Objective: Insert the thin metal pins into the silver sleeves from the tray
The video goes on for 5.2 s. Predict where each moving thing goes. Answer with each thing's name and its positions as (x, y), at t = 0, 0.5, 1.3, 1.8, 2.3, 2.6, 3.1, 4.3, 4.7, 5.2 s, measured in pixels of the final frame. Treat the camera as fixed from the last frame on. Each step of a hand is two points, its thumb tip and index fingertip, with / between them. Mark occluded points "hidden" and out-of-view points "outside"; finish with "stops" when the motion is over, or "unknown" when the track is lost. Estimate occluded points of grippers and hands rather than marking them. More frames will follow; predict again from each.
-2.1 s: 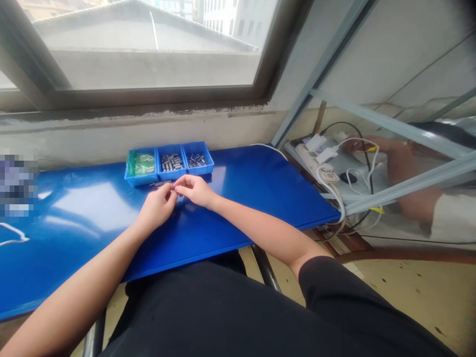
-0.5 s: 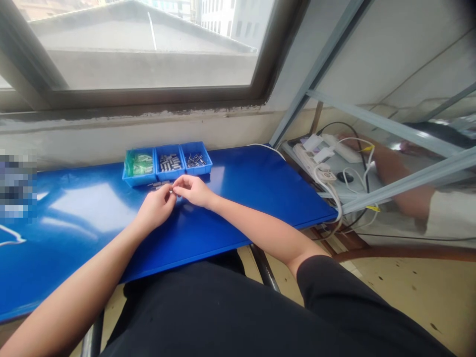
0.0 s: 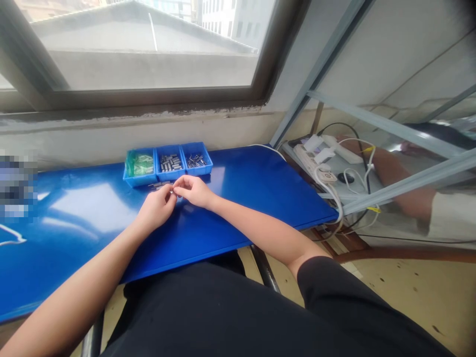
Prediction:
left hand: (175, 194)/(177, 197) (176, 194)/(177, 196) (174, 189)/(173, 189) (172, 187)/(170, 188) (171, 186)/(169, 186) (169, 186)/(169, 190) (171, 187)/(170, 187) (172, 187)/(171, 188) (172, 187)/(172, 188) (176, 190)/(174, 183)
right hand: (174, 190)/(174, 189) (174, 190)/(174, 189) (175, 185)/(176, 185) (178, 181)/(179, 180) (180, 180)/(180, 179) (178, 181)/(179, 180) (178, 181)/(179, 180) (178, 181)/(178, 181) (175, 182)/(178, 181) (173, 183)/(175, 182)

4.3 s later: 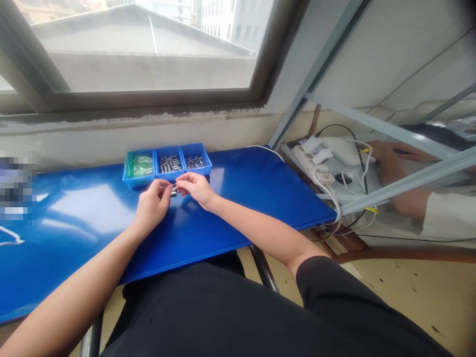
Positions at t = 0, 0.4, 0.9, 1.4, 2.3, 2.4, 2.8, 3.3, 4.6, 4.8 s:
left hand: (172, 188)/(170, 189) (172, 188)/(172, 190) (175, 192)/(174, 184) (174, 190)/(174, 191) (172, 188)/(172, 186) (172, 188)/(173, 186) (170, 188)/(172, 192) (171, 187)/(172, 195) (176, 191)/(177, 196) (176, 192)/(177, 197)
right hand: (177, 182)/(178, 182) (175, 183)/(177, 182) (173, 185)/(175, 184) (173, 185)/(174, 185) (174, 175)/(177, 194) stops

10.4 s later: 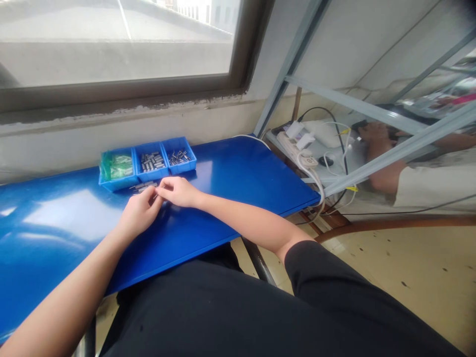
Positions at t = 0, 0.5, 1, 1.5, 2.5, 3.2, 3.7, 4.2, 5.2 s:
left hand: (163, 196)/(159, 202) (162, 193)/(160, 195) (158, 191)/(156, 189) (153, 188)/(154, 199) (152, 187)/(152, 188) (152, 188)/(152, 189) (153, 188)/(154, 191) (154, 189)/(155, 185) (153, 188)/(158, 192)
right hand: (156, 191)/(161, 196) (156, 186)/(160, 192) (155, 185)/(160, 191) (155, 183)/(161, 192) (154, 183)/(160, 189) (154, 184)/(159, 188) stops

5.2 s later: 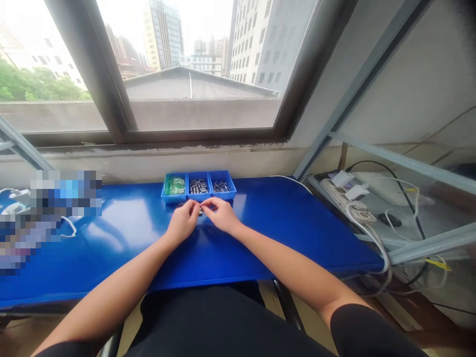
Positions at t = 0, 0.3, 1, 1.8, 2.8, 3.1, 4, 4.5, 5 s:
thin metal pin: (202, 204) (202, 205) (204, 204) (204, 202) (209, 201) (210, 200) (204, 214) (203, 208) (203, 203)
right hand: (203, 207)/(201, 207) (203, 205)/(204, 205) (203, 202)/(206, 206) (204, 198)/(207, 208) (225, 188)/(226, 187) (212, 201)/(211, 199) (204, 218)/(203, 219) (204, 210)/(204, 210) (203, 205)/(203, 205)

